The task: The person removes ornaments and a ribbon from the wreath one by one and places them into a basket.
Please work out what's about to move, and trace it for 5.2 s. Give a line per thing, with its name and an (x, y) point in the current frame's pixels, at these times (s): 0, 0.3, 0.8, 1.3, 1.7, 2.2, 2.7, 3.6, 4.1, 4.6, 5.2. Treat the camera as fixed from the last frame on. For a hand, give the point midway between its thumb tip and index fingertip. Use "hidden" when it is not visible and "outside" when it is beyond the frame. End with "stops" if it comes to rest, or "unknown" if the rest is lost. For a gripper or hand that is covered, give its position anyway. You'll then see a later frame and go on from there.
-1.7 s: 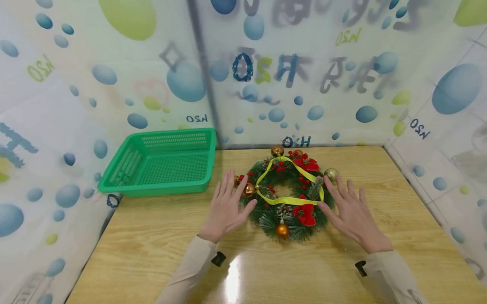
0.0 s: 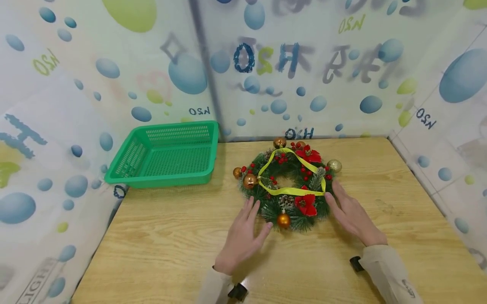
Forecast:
small satin orange ball ornament: (284, 220) (284, 220) (284, 220) (284, 219) (283, 215) (281, 208) (266, 197) (230, 181) (210, 170) (196, 162) (177, 155)
left hand: (261, 211) (266, 214) (280, 219) (282, 219) (281, 214) (280, 208) (264, 196) (228, 181) (208, 169) (194, 162) (175, 155)

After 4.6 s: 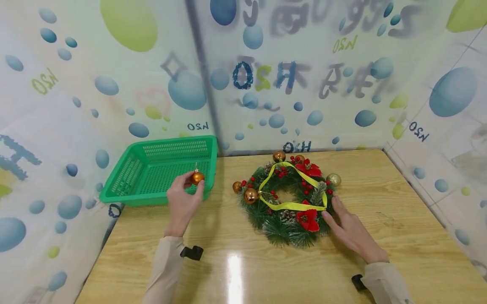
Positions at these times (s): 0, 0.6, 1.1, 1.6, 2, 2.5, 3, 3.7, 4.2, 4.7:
small satin orange ball ornament: (198, 177) (178, 170) (165, 169) (163, 165) (161, 162) (185, 177) stops
left hand: (194, 177) (175, 169) (162, 167) (160, 164) (158, 161) (161, 162) (176, 166) (204, 166) (230, 177) (242, 189)

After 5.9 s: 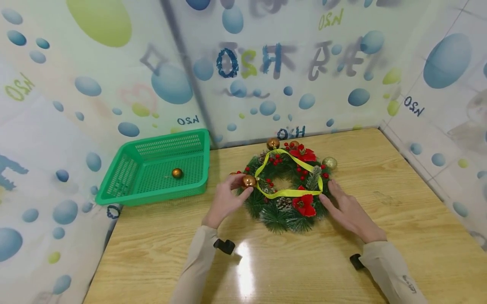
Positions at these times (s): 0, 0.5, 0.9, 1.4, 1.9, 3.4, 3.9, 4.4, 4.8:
shiny copper ball ornament: (249, 182) (252, 177) (254, 177) (245, 177) (231, 172) (175, 162) (164, 162) (157, 162) (151, 164)
left hand: (246, 182) (249, 178) (251, 178) (242, 178) (228, 173) (172, 161) (162, 161) (154, 161) (148, 162)

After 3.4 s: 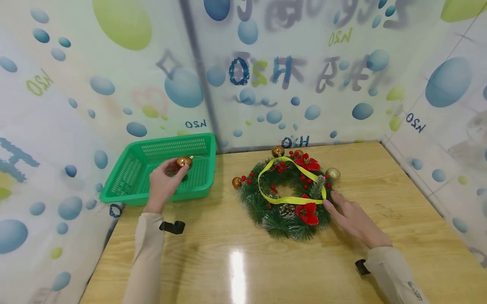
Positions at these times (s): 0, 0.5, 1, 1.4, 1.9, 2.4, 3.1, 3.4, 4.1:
shiny copper ball ornament: (184, 163) (173, 162) (167, 162) (161, 163) (197, 182) stops
left hand: (180, 162) (170, 162) (161, 161) (155, 162) (159, 161) (186, 161) (224, 169) (233, 173) (242, 189)

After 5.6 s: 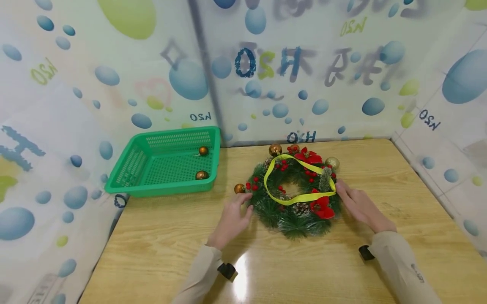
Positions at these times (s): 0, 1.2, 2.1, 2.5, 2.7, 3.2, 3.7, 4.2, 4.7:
left hand: (249, 200) (254, 217) (245, 186) (247, 190) (248, 193) (249, 199) (251, 203) (254, 207) (253, 210)
right hand: (334, 183) (332, 172) (338, 194) (337, 193) (337, 192) (333, 188) (330, 176) (328, 170) (330, 170)

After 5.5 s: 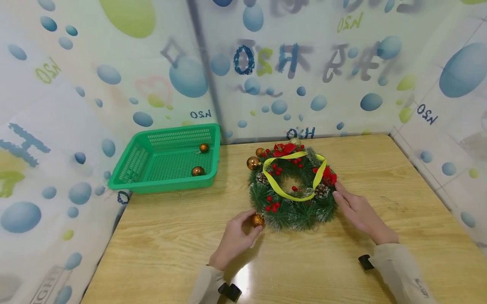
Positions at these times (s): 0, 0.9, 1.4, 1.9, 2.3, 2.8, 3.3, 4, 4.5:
glittery orange ball ornament: (258, 220) (256, 219) (257, 218) (260, 218) (262, 218) (254, 217) (234, 197) (213, 173) (198, 168)
left hand: (255, 219) (253, 220) (255, 220) (256, 219) (257, 218) (250, 217) (229, 196) (208, 172) (193, 167)

